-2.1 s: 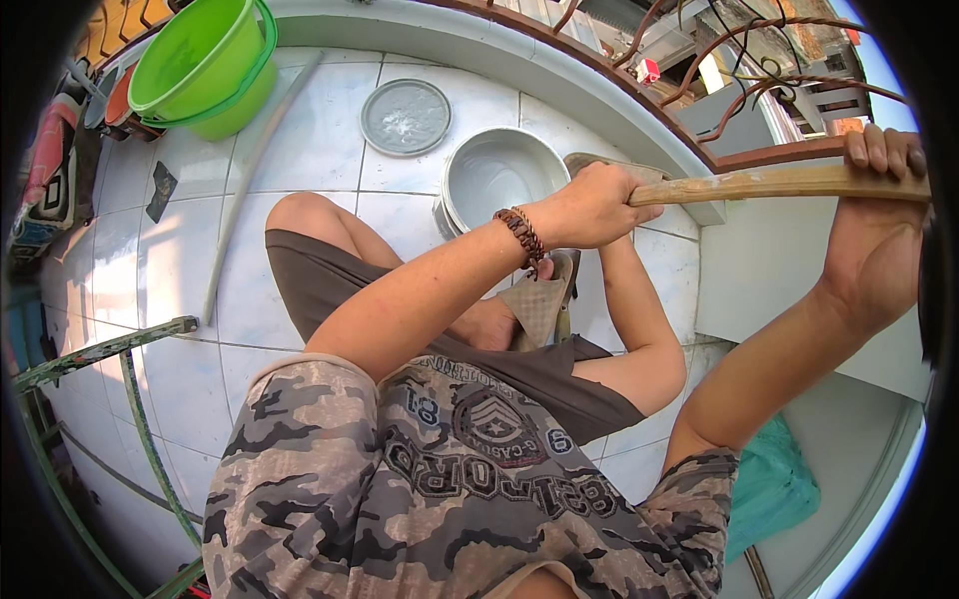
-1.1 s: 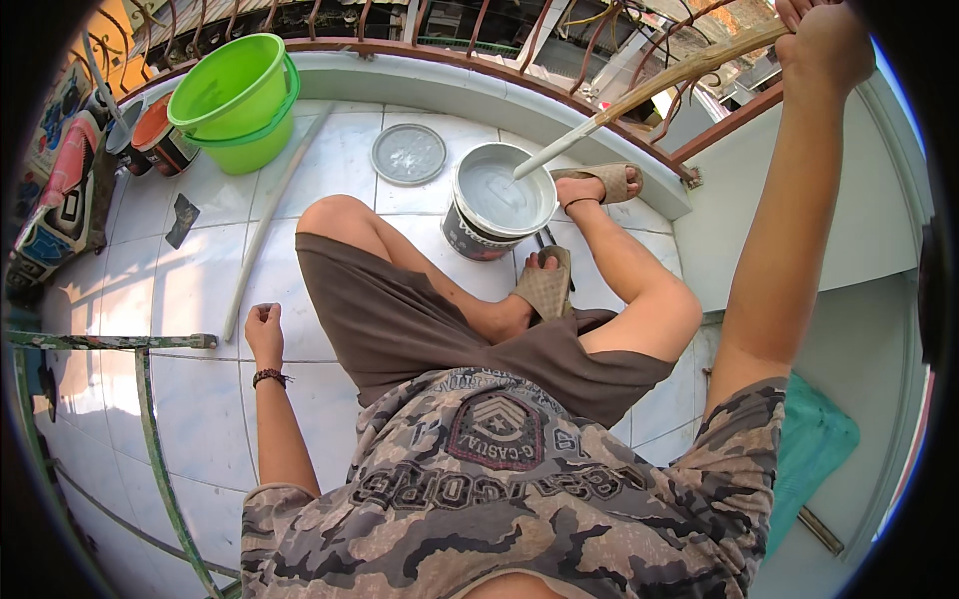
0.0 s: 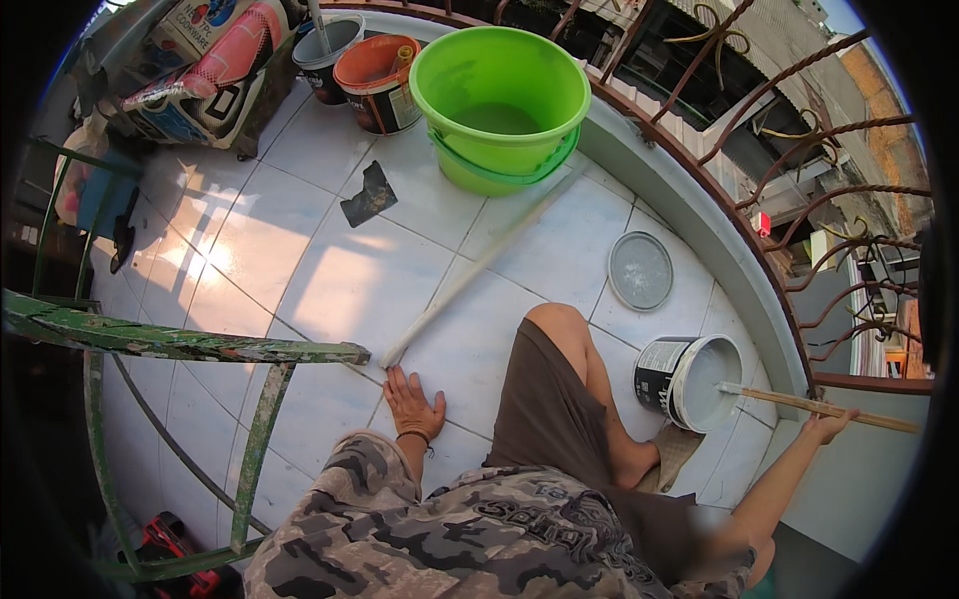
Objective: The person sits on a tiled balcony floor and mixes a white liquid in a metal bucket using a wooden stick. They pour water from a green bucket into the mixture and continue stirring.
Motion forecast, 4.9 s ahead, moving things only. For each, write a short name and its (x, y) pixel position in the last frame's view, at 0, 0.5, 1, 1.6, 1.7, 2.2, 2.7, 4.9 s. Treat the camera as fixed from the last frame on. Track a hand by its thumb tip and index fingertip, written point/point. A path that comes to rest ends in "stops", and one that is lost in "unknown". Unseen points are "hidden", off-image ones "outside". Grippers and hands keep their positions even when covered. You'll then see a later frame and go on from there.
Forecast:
empty black-labelled bucket with grey interior: (328, 58) (328, 58) (328, 58) (328, 58) (328, 58) (328, 45) (294, 89) (324, 257)
white pole with black strap: (318, 21) (318, 21) (318, 21) (318, 21) (318, 21) (318, 21) outside (374, 44)
left hand: (438, 395)/(413, 373) (436, 391)/(411, 367) (435, 406)/(410, 380) (410, 374)/(402, 364) (373, 275)/(371, 283) (305, 68)/(300, 90) (271, 123)/(274, 130) (342, 318)/(344, 324)
right hand: (858, 410)/(837, 410) (711, 294)/(697, 304) (536, 351)/(600, 315) (537, 372)/(603, 338) (538, 373)/(604, 339) (543, 379)/(607, 340) (550, 375)/(611, 333) outside

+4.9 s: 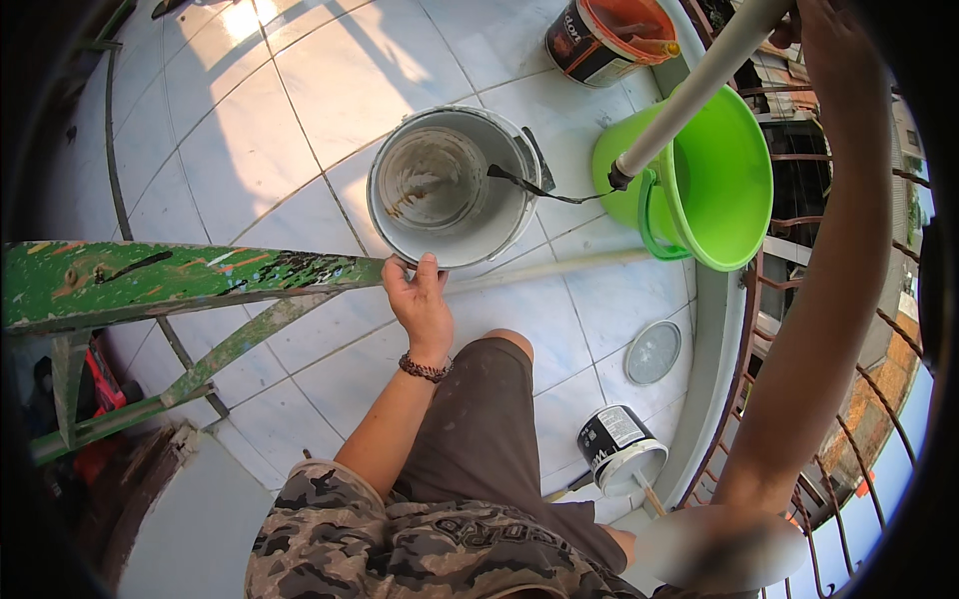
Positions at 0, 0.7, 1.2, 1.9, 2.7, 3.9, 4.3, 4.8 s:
empty black-labelled bucket with grey interior: (453, 187) (419, 150) (452, 199) (466, 249) (576, 258) (600, 206) (609, 198) (609, 198)
green plastic bucket: (689, 177) (689, 177) (689, 177) (689, 177) (700, 174) (782, 237) (781, 242) (774, 246)
white pole with black strap: (710, 75) (573, 51) outside (556, 95) stops
left hand: (426, 257)/(419, 258) (395, 235)/(392, 238) (413, 280)/(405, 270) (405, 329)/(394, 305) (501, 292)/(488, 288) (563, 236)/(552, 236) (616, 301)/(604, 301) (647, 282)/(663, 294)

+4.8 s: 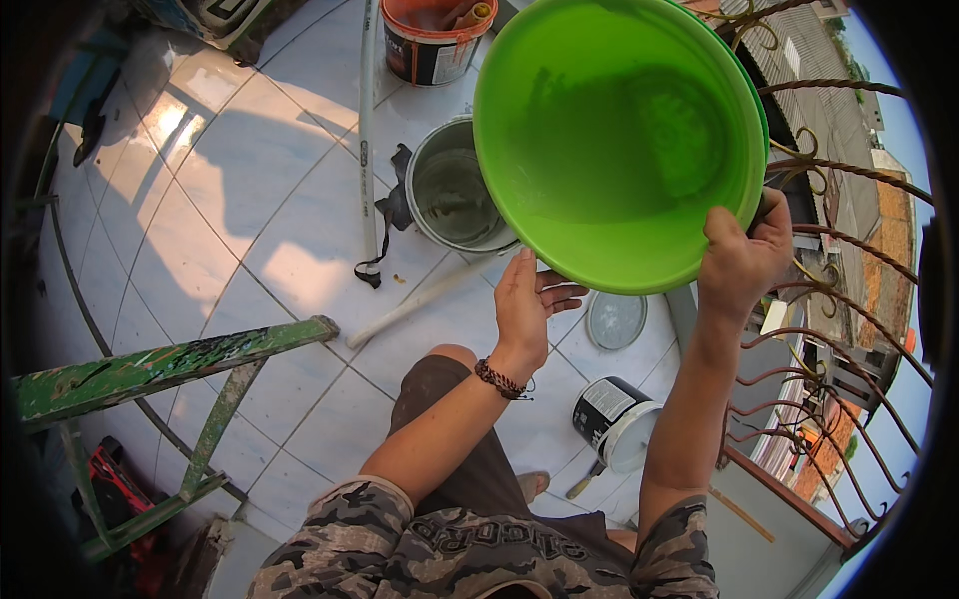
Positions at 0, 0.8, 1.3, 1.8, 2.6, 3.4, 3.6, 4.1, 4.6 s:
empty black-labelled bucket with grey interior: (453, 187) (453, 187) (446, 217) (367, 288) (600, 446) (682, 395) (688, 388) (724, 384) (712, 371)
green plastic bucket: (620, 144) (627, 155) (654, 141) (563, 123) (556, 140) stops
left hand: (530, 250)/(560, 254) (483, 254)/(491, 261) (425, 277)/(421, 257) (357, 355)/(350, 327) (555, 461)/(534, 428) (466, 435)/(441, 403) (469, 426)/(435, 383) (469, 420)/(441, 379) (471, 420)/(446, 380)
right hand: (720, 209)/(732, 194) (733, 223)/(744, 204) (748, 223)/(761, 202) (632, 191)/(636, 171) (604, 452)/(617, 417) (695, 410)/(702, 397) (708, 408)/(715, 387) (725, 409)/(735, 398) (726, 392)/(732, 379)

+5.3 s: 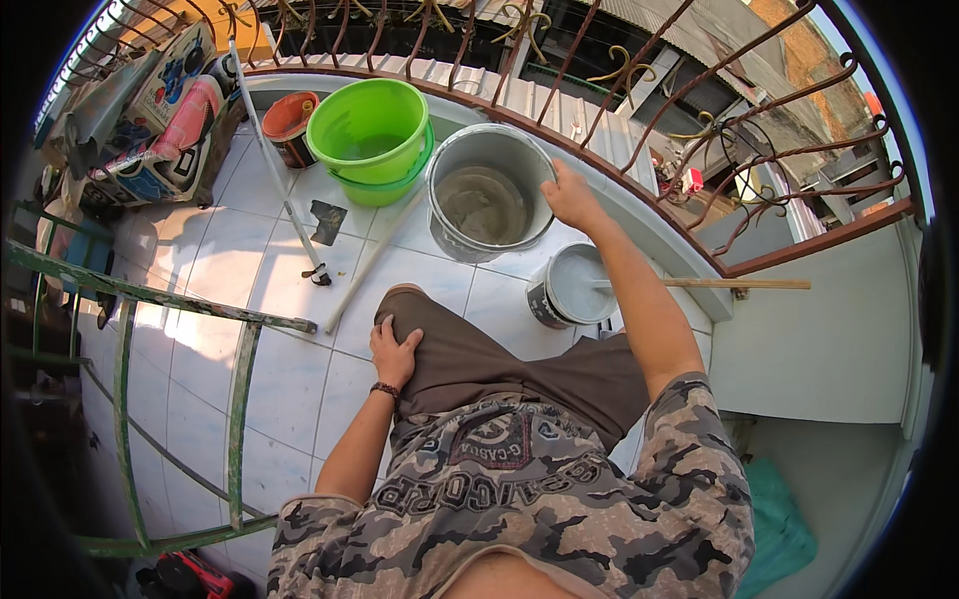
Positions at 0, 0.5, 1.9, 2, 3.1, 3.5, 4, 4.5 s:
empty black-labelled bucket with grey interior: (490, 192) (476, 201) (574, 175) (571, 166) (737, 130) hidden hidden outside
left hand: (419, 332)/(389, 316) (421, 291)/(398, 261) (469, 229)/(460, 224) (461, 238)/(447, 226) (542, 53)/(543, 39) unknown
right hand: (543, 180)/(547, 161) (539, 195)/(546, 167) (598, 168)/(625, 176) (596, 157)/(621, 165) (753, 135)/(770, 158) unknown

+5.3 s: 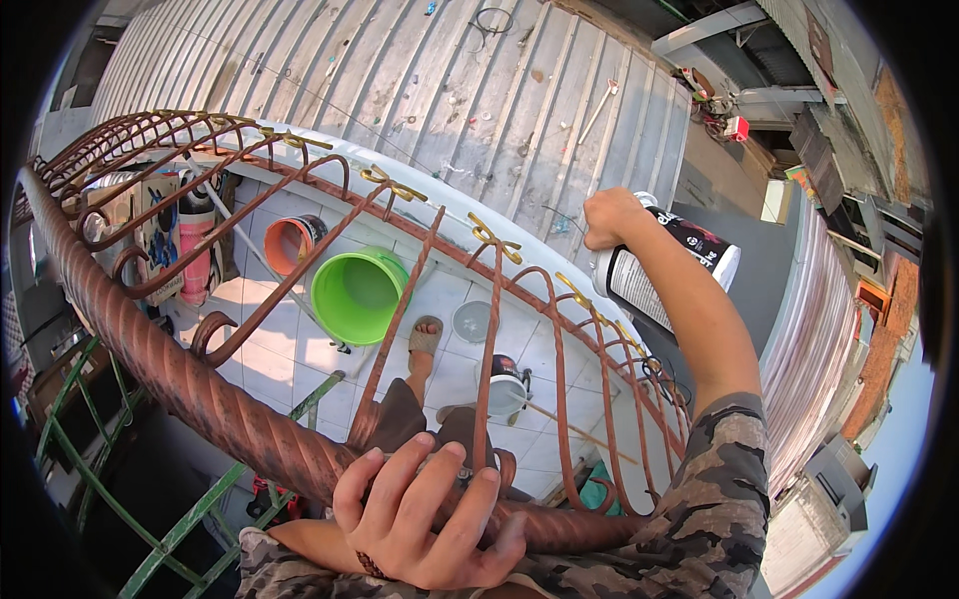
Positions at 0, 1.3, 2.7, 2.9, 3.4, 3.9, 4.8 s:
long wooden stirring stick: (584, 436) (584, 436) (584, 436) (584, 436) (584, 436) (570, 415) (535, 428)
empty black-labelled bucket with grey interior: (667, 267) (816, 361) (450, 487) (441, 430) (442, 386) stops
left hand: (502, 520)/(486, 478) (495, 486)/(476, 480) (400, 545)/(398, 539) (397, 546)/(396, 541) (410, 423)/(404, 409) (416, 371)/(413, 367) (395, 368)/(387, 360)
right hand: (599, 235)/(604, 227) (835, 460)/(822, 484) (439, 499)/(442, 496) (429, 451)/(430, 448) (435, 410)/(438, 408) (568, 417)/(566, 403) (536, 414)/(533, 423)

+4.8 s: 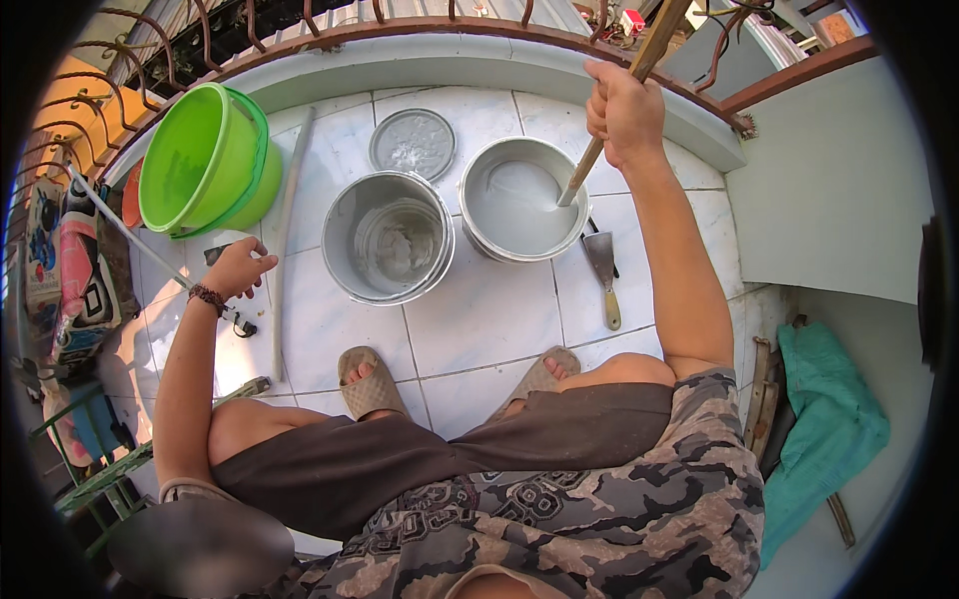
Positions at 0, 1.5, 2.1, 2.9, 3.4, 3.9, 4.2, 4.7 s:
long wooden stirring stick: (626, 93) (589, 64) (606, 58) (617, 69) (586, 42) (631, 57) (640, 81) (674, 75)
left hand: (275, 259)/(265, 260) (291, 242)/(285, 233) (295, 238)/(288, 231) (303, 229)/(296, 223) (305, 212)/(304, 210) (300, 214)/(296, 211) (287, 224)/(280, 219) (290, 226)/(280, 222)
right hand: (590, 62)/(613, 99) (553, 56)/(582, 89) (549, 56)/(578, 93) (575, 61)/(604, 96) (532, 46)/(563, 79) (573, 44)/(601, 82) (615, 43)/(641, 85) (633, 52)/(652, 84)

